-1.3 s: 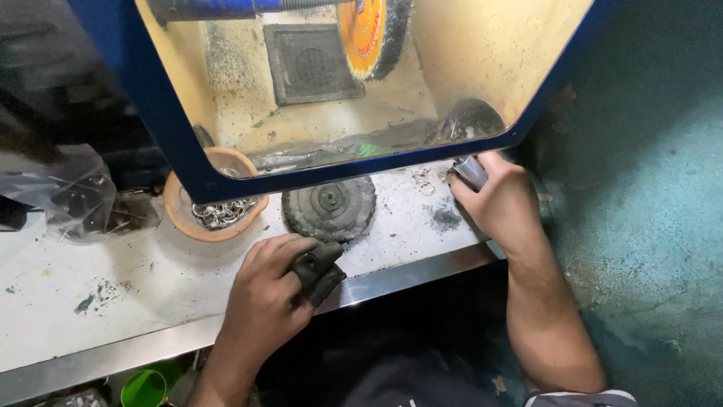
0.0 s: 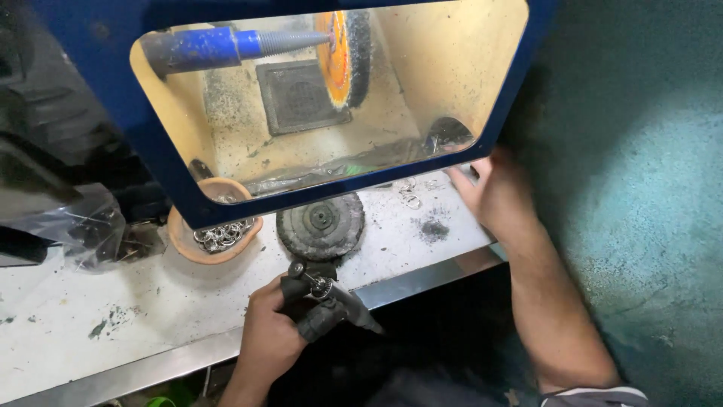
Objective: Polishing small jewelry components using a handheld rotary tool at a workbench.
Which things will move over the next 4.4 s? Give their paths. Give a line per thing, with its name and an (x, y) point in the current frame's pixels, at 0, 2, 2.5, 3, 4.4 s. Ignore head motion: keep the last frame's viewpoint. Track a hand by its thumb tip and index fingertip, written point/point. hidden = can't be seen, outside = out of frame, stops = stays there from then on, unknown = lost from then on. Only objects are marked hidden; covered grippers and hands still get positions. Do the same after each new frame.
grey rotary tool handpiece: (345, 304) (343, 301) (346, 298) (340, 299) (425, 278)
left hand: (341, 312)/(331, 290) (340, 307)/(329, 279) (340, 303)/(329, 276) (341, 301)/(330, 271) (374, 305)/(383, 261)
right hand: (443, 170)/(446, 148) (565, 386)/(571, 395) (596, 356)/(562, 370) (432, 236)/(450, 193) (386, 287)/(394, 281)

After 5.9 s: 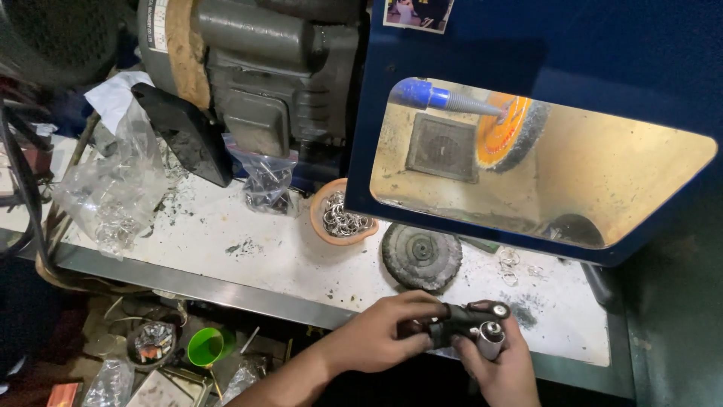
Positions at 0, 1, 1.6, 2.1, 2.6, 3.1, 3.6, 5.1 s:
grey rotary tool handpiece: (489, 340) (490, 344) (490, 346) (489, 346) (488, 345) (488, 346) (490, 346) (508, 344)
black smartphone: (186, 136) (182, 139) (181, 136) (182, 140) (181, 140) (182, 139) (207, 164) (207, 164)
left hand: (431, 343)/(450, 313) (212, 163)/(146, 107) (224, 157)/(132, 118) (231, 157)/(129, 122) (234, 159)/(130, 124) (232, 158)/(130, 122) (214, 179)/(143, 136) (413, 295)/(432, 282)
right hand: (458, 337)/(472, 310) (455, 341)/(472, 312) (454, 342)/(471, 312) (455, 342)/(471, 313) (454, 341)/(469, 314) (454, 343)/(470, 312) (458, 339)/(473, 311) (482, 334)/(486, 313)

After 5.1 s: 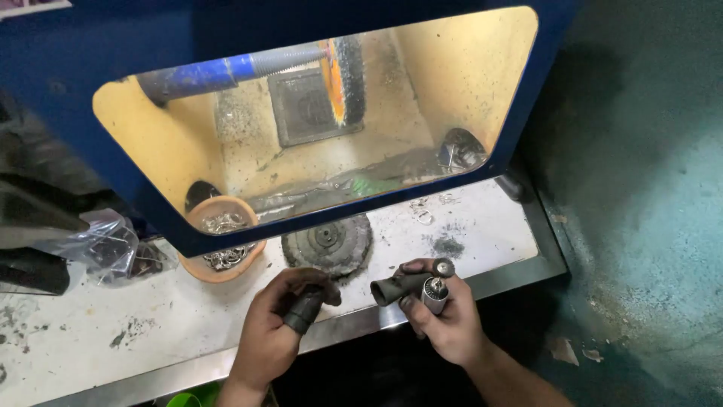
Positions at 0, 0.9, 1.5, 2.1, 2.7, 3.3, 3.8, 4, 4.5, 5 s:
grey rotary tool handpiece: (435, 296) (411, 302) (411, 307) (408, 308) (410, 299) (427, 298) (474, 203) (464, 197) (383, 240) (372, 231)
left hand: (319, 303)/(332, 280) (374, 362)/(380, 303) (379, 368)/(379, 306) (365, 363)/(362, 339) (368, 356)/(380, 335) (361, 342)/(376, 304) (354, 328)/(367, 297) (351, 325)/(358, 299) (334, 315)/(314, 272) (355, 299)/(327, 271)
right hand: (407, 299)/(406, 274) (377, 309)/(379, 284) (376, 314)/(377, 295) (375, 325)/(374, 292) (373, 311)/(381, 294) (398, 296)/(402, 257) (455, 211)/(476, 195) (450, 202)/(464, 190) (372, 256)/(380, 226) (358, 260)/(369, 217)

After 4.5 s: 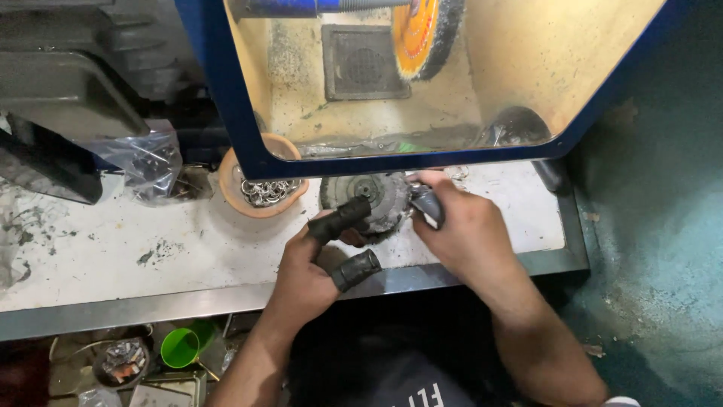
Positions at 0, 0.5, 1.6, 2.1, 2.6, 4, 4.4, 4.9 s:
grey rotary tool handpiece: (427, 203) (414, 194) (464, 193) (459, 192) (457, 212) (438, 223) stops
left hand: (379, 262)/(364, 218) (391, 255)/(365, 225) (366, 231)/(375, 227) (371, 234)/(376, 227) (366, 233)/(373, 230) (373, 234)/(377, 230) (366, 234)/(376, 231) (364, 235)/(377, 229)
right hand: (413, 218)/(426, 189) (394, 220)/(413, 180) (449, 195)/(465, 177) (445, 193)/(461, 176) (445, 218)/(457, 201) (416, 229)/(429, 213) stops

